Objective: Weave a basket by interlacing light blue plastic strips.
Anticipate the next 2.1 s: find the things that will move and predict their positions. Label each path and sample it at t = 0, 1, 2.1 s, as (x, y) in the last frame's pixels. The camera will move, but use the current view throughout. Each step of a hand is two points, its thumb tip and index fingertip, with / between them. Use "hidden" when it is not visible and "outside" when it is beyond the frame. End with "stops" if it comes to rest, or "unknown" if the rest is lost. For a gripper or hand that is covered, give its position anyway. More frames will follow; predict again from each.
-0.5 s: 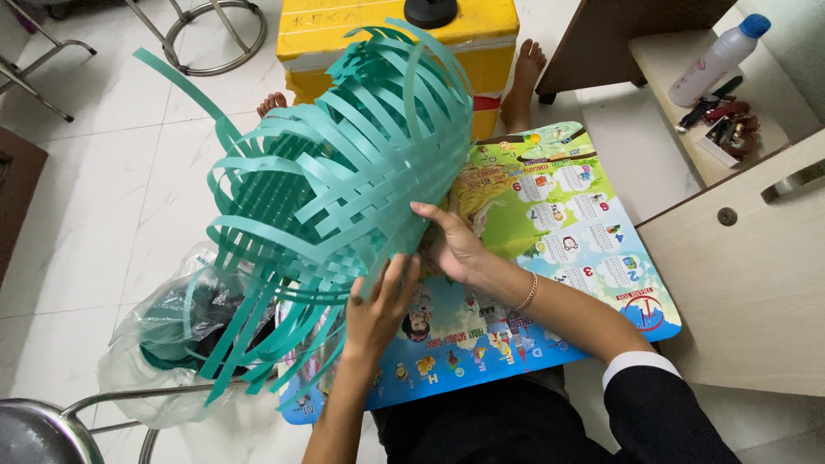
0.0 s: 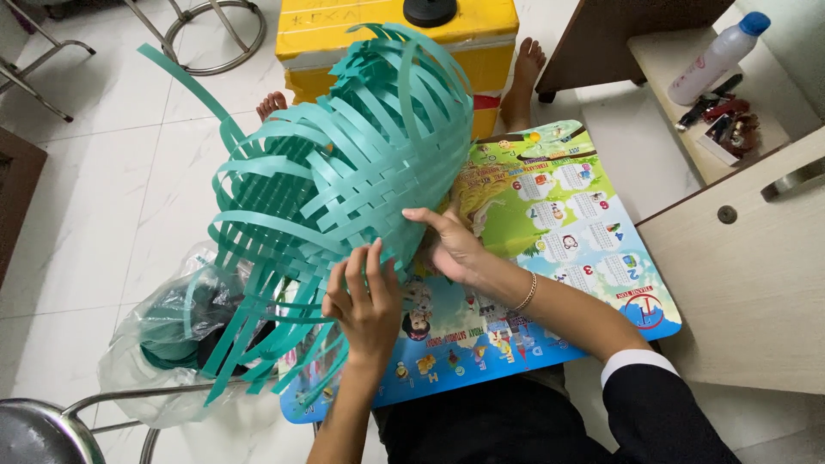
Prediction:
left hand: (390, 261)/(378, 243) (373, 248)/(361, 229) (338, 269)/(335, 250)
right hand: (403, 210)/(448, 188) (413, 222)/(435, 185) (414, 207)/(432, 182)

